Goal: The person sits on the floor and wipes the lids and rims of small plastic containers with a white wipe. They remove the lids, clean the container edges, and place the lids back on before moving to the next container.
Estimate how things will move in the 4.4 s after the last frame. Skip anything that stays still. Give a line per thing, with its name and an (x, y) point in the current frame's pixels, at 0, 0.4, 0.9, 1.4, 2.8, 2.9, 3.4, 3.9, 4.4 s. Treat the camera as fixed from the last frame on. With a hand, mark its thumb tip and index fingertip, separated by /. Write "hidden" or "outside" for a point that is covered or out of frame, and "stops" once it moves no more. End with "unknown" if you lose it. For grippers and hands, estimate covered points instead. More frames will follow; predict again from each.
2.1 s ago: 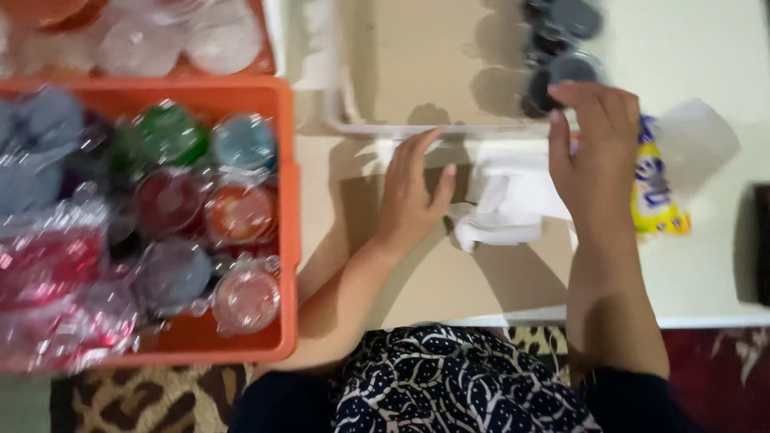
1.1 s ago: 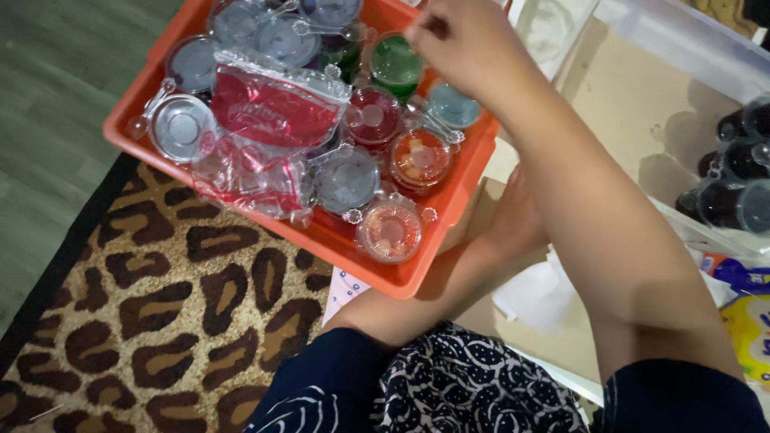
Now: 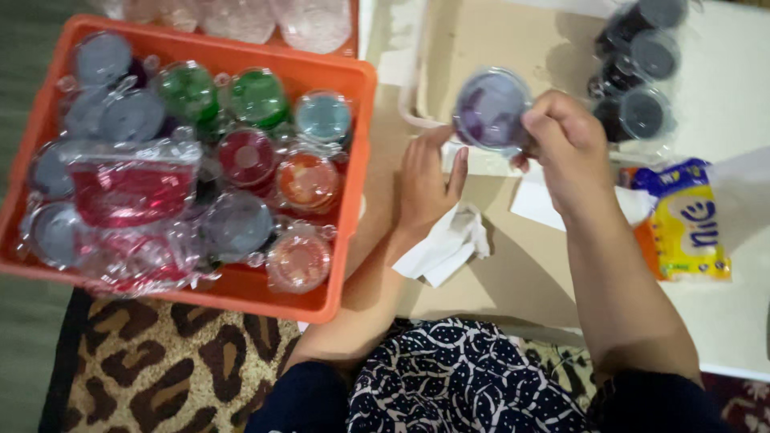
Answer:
small plastic cup of purple jelly with hinged lid: (492, 111) (528, 142) (517, 160) (484, 150) (472, 138) (475, 140) (470, 140) (475, 149) (491, 157)
crumpled white wipe: (443, 245) (443, 245) (443, 245) (443, 245) (447, 256) (450, 260) (496, 225) (545, 186) (589, 184)
left hand: (463, 154)/(450, 129) (524, 187)/(501, 114) (508, 194)/(498, 132) (503, 175)/(470, 123) (496, 161)/(455, 116) (498, 162)/(458, 116) (495, 165)/(453, 119) (501, 172)/(461, 123) (515, 181)/(477, 129)
right hand: (529, 114)/(531, 129) (556, 149)/(559, 158) (553, 165)/(550, 177) (503, 245)/(524, 236) (471, 231)/(486, 211) (477, 229)/(478, 212) (526, 195)/(532, 183) (585, 164)/(597, 174) (660, 172)/(675, 168)

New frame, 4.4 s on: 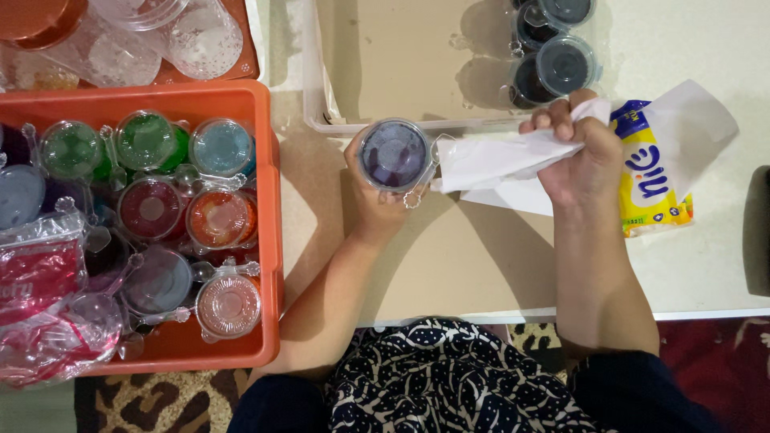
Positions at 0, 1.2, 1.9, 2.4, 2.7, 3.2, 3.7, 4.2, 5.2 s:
small plastic cup of purple jelly with hinged lid: (393, 155) (420, 155) (429, 164) (410, 161) (414, 159) (416, 157) (417, 162) (427, 159) (421, 166)
crumpled white wipe: (511, 153) (479, 200) (479, 199) (479, 161) (479, 161) (483, 157) (456, 175) (452, 176) (437, 187)
left hand: (430, 171)/(374, 128) (440, 183)/(395, 121) (449, 195)/(405, 122) (446, 178)/(396, 131) (444, 182)/(394, 123) (450, 179)/(401, 128) (448, 187)/(411, 128) (426, 195)/(416, 117) (391, 142)/(418, 122)
right hand: (569, 128)/(582, 121) (470, 172)/(471, 170) (479, 177)/(476, 172) (487, 147)/(496, 145) (485, 146)/(492, 145) (490, 142)/(500, 139) (463, 191)/(457, 173) (462, 190)/(456, 168) (438, 199)/(439, 181)

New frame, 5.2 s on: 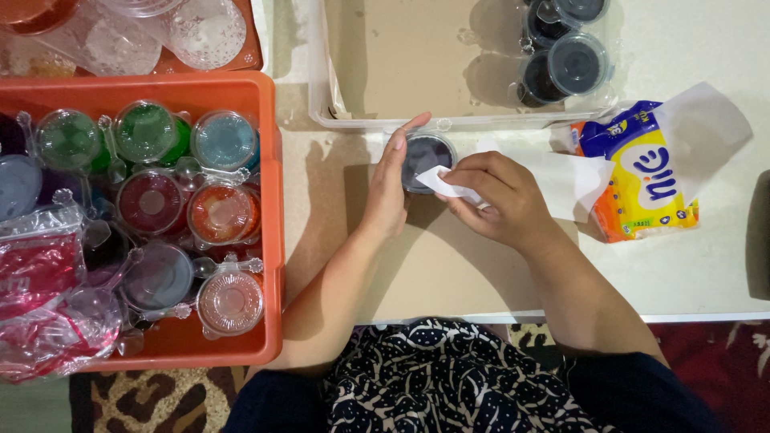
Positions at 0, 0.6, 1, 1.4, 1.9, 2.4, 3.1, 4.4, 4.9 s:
small plastic cup of purple jelly with hinged lid: (427, 162) (425, 166) (425, 167) (423, 169) (418, 170) (421, 172) (430, 179) (433, 185) (425, 175)
crumpled white wipe: (445, 184) (489, 158) (463, 192) (445, 206) (440, 211) (443, 209) (466, 190) (485, 205) (557, 202)
left hand: (397, 137)/(425, 117) (387, 132)/(429, 123) (391, 134)/(429, 127) (392, 136)/(427, 125) (386, 133)/(423, 131) (392, 134)/(431, 135) (409, 140)/(446, 143) (415, 143)/(446, 147) (398, 134)/(425, 132)
right hand: (444, 196)/(446, 178) (494, 150)/(501, 143) (448, 197)/(460, 180) (446, 210)/(434, 198) (438, 210)/(433, 194) (433, 205)/(436, 194) (447, 182)/(458, 172) (461, 163)/(473, 156) (549, 162)/(551, 160)

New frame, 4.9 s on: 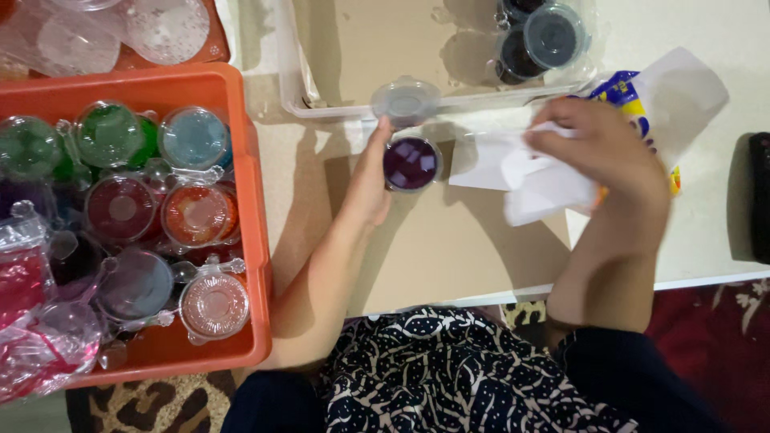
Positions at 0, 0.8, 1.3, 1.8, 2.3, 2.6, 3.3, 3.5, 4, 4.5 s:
small plastic cup of purple jelly with hinged lid: (410, 162) (407, 162) (411, 169) (412, 172) (422, 180) (423, 184) (419, 180) stops
crumpled white wipe: (544, 183) (595, 190) (477, 176) (474, 124) (469, 111) (455, 108) (440, 111) (450, 107) (436, 116) (433, 114)
left hand: (380, 122)/(407, 119) (377, 118)/(412, 124) (390, 127)/(418, 130) (394, 127)/(421, 121) (411, 132)/(436, 121) (415, 136)/(438, 118) (403, 130)/(428, 110) (401, 128)/(429, 107) (400, 127)/(424, 110) (398, 130)/(423, 117)
right hand: (534, 142)/(537, 140) (575, 146)/(595, 134) (493, 146)/(503, 103) (501, 111)/(492, 95) (474, 112)/(470, 92) (465, 117)/(449, 101) (453, 137)/(432, 117) (467, 127)/(445, 104) (453, 140)/(431, 116) (445, 146)/(425, 121)

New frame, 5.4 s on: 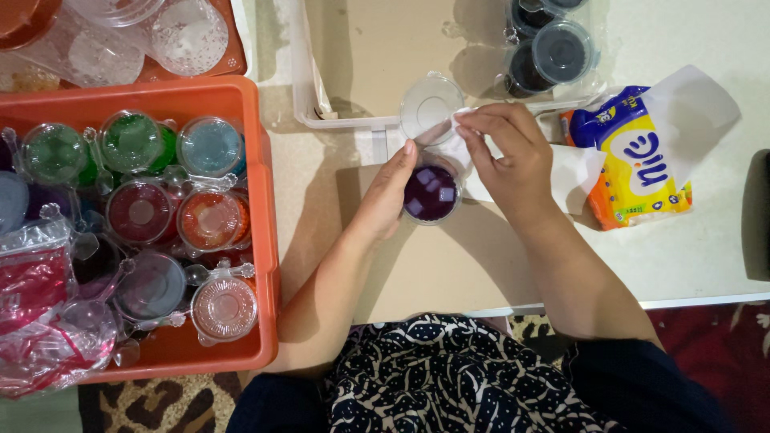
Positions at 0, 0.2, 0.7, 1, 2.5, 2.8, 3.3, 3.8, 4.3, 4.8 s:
small plastic cup of purple jelly with hinged lid: (430, 191) (430, 192) (427, 190) (424, 187) (426, 193) (426, 192) (425, 191) (424, 191) (430, 203) (428, 212)
crumpled white wipe: (462, 126) (459, 128) (454, 127) (434, 136) (433, 138) (449, 130) (441, 132) (436, 134) (463, 119) (471, 130)
left hand: (409, 141)/(444, 128) (410, 142)/(444, 130) (402, 138)/(441, 128) (393, 133)/(433, 120) (391, 137)/(433, 115) (396, 139)/(433, 121) (397, 136)/(435, 118) (398, 138)/(431, 119) (413, 145)/(448, 130) (410, 151)/(453, 139)
right hand: (460, 129)/(461, 119) (460, 130)/(460, 120) (464, 137)/(450, 121) (450, 156)/(431, 135) (447, 167)/(426, 144) (468, 151)/(443, 124) (461, 157)/(436, 132) (456, 157)/(431, 137) (482, 136)/(459, 114) (483, 135)/(479, 116)

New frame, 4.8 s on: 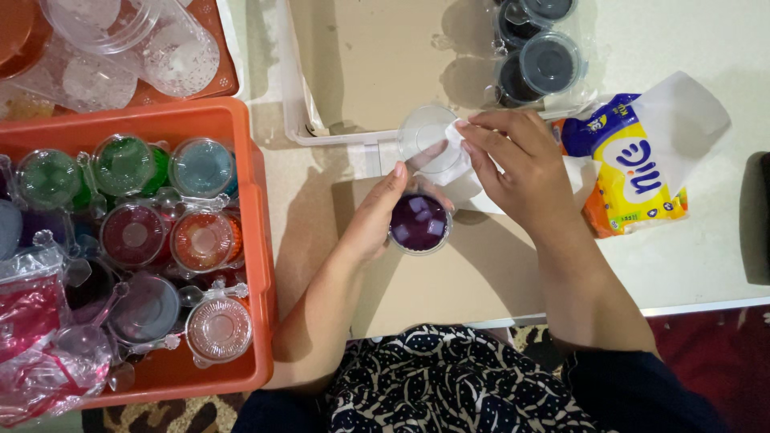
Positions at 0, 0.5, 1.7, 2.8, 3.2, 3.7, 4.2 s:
crumpled white wipe: (457, 140) (448, 146) (433, 157) (440, 176) (446, 175) (439, 175) (441, 169)
left hand: (398, 161)/(442, 147) (399, 161)/(434, 148) (399, 161)/(435, 171) (402, 160)/(428, 151) (411, 167)/(441, 176) (400, 161)/(425, 148) (412, 163)/(440, 181)
right hand: (469, 144)/(464, 126) (459, 151)/(447, 137) (452, 164)/(431, 147) (451, 166)/(435, 153) (452, 163)/(444, 149) (453, 172)/(431, 153) (456, 165)/(436, 148)

